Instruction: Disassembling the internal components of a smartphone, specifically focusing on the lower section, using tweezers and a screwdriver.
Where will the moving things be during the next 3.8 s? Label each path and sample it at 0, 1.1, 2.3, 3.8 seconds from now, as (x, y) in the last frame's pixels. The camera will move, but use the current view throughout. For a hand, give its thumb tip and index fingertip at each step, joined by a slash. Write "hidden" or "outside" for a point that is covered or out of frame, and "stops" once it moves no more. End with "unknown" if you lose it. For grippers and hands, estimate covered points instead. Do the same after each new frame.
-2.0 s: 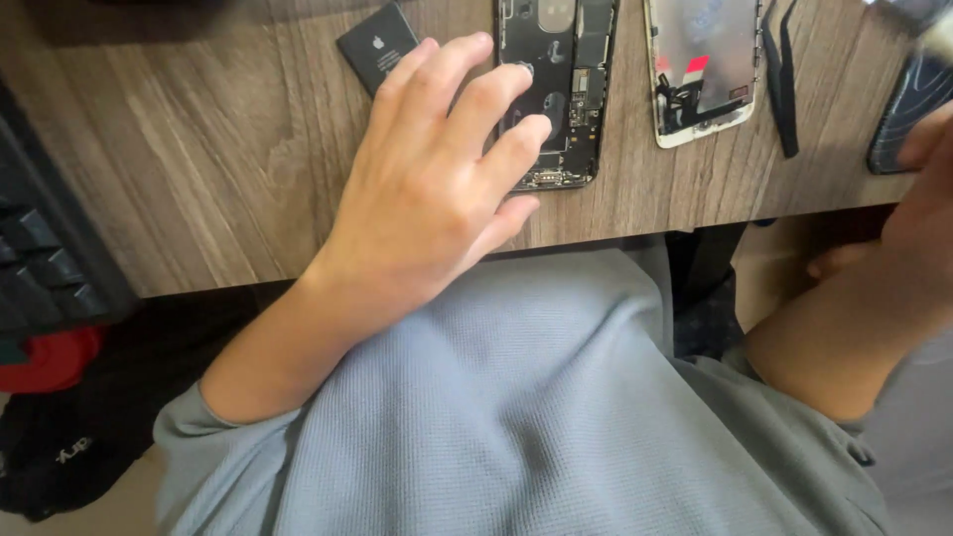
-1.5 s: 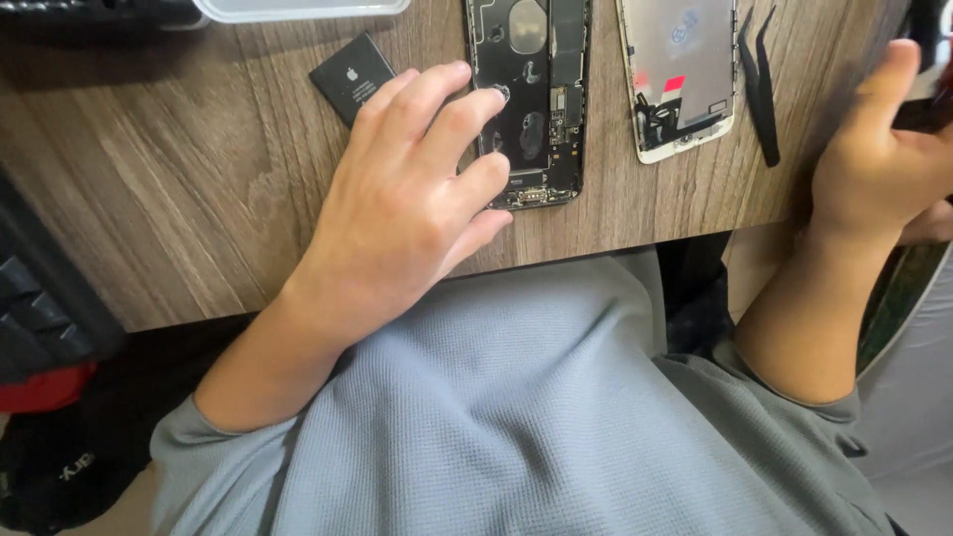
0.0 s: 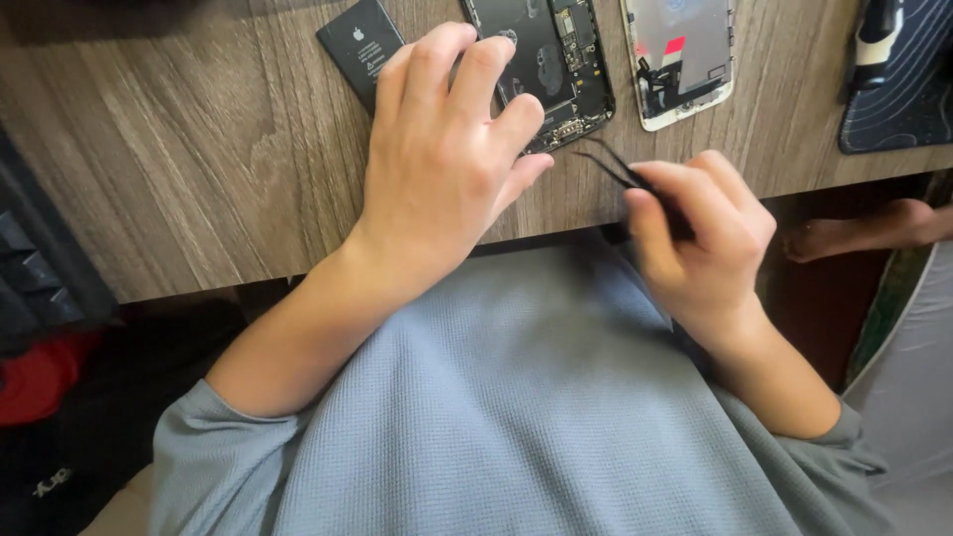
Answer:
black curved tweezers: (642, 186) (609, 186) (653, 164) (620, 118)
left hand: (542, 154)/(511, 119) (542, 159)/(512, 117) (542, 157)/(505, 118) (534, 126)/(510, 110)
right hand: (638, 182)/(640, 171) (610, 187)/(618, 184) (655, 173)/(663, 150) (646, 120)/(641, 131)

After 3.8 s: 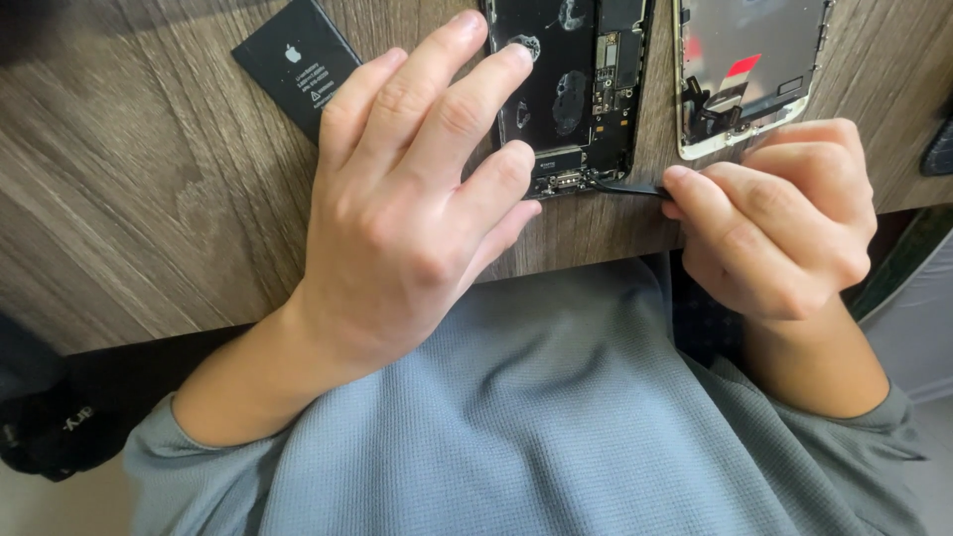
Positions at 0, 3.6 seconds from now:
opened black phone chassis: (570, 67) (563, 95)
black curved tweezers: (655, 192) (860, 91)
left hand: (539, 162)/(505, 170) (492, 145)/(493, 177)
right hand: (688, 172)/(678, 177) outside/(923, 287)

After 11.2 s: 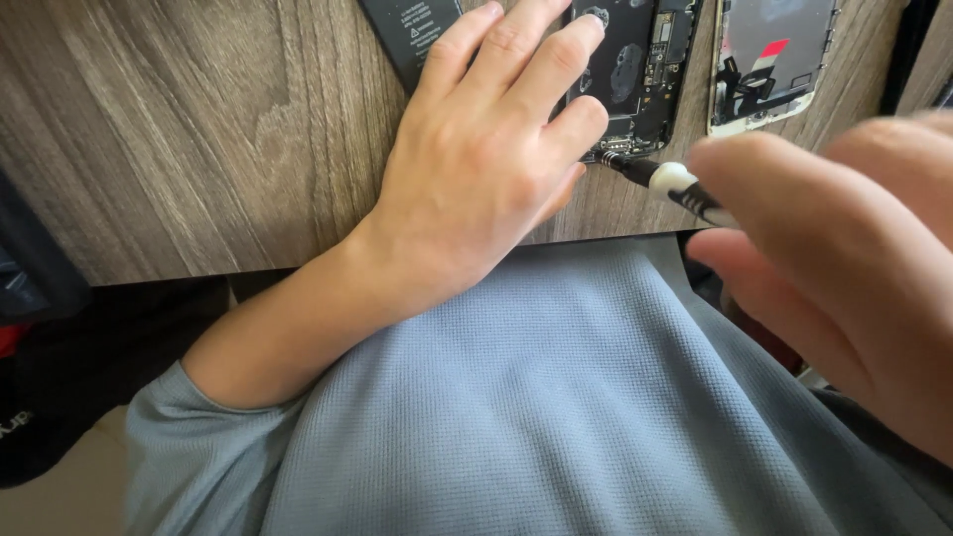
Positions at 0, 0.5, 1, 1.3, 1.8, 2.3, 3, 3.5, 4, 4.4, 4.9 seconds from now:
opened black phone chassis: (631, 57) (631, 56) (629, 59) (629, 61) (628, 61) (618, 65) (616, 67) (612, 69) stops
black and white screwdriver: hidden (714, 203) (705, 214) (702, 210) (690, 209) (677, 200) (704, 216) (702, 215) (696, 212) (697, 224) (695, 183)
left hand: (572, 112)/(572, 119) (570, 114)/(571, 121) (566, 104)/(568, 122) (572, 111)/(568, 121) (566, 119)/(567, 124) (562, 113)/(560, 123) (559, 119)/(559, 126) (556, 117)/(556, 126) (556, 112)/(552, 128) (552, 113)/(556, 129) (559, 100)/(554, 131)

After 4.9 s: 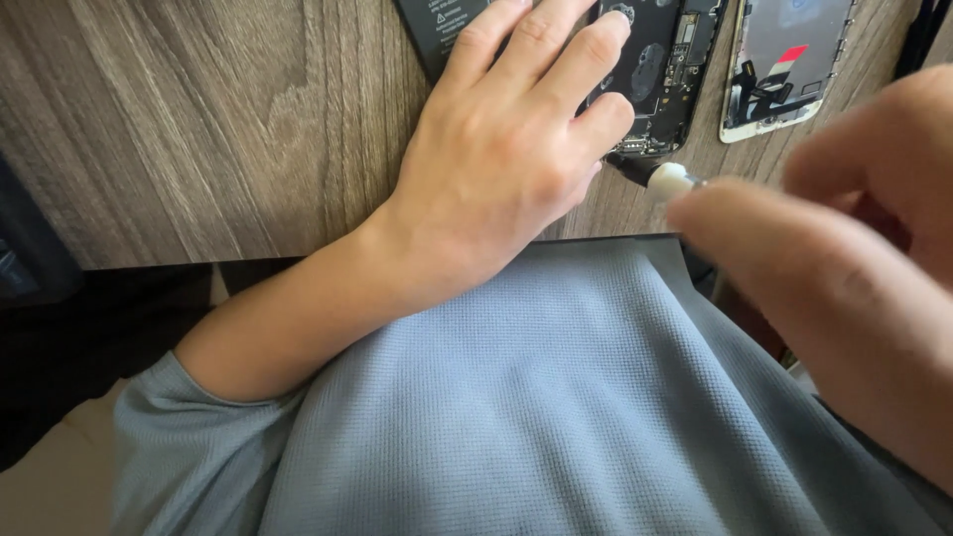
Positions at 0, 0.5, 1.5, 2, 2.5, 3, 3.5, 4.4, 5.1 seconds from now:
opened black phone chassis: (654, 57) (658, 63) (679, 52) stops
black curved tweezers: (916, 45) (916, 45) (916, 45) (796, 124) (676, 203) (643, 186) (640, 182) (638, 185) (646, 186)
black and white screwdriver: (691, 188) (821, 207) hidden hidden hidden hidden hidden hidden hidden
left hand: (601, 85)/(592, 118) (605, 91)/(597, 119) (604, 160)/(619, 126) (600, 150)/(614, 124) (597, 159)/(622, 108) (598, 155)/(617, 113) stops
right hand: (809, 273)/(810, 259) (827, 240)/(801, 239) (921, 82)/outside outside/(928, 179) (680, 206)/(680, 173) (658, 193)/(660, 173) (655, 191)/(657, 172) (659, 186)/(657, 179) (659, 198)/(659, 175)

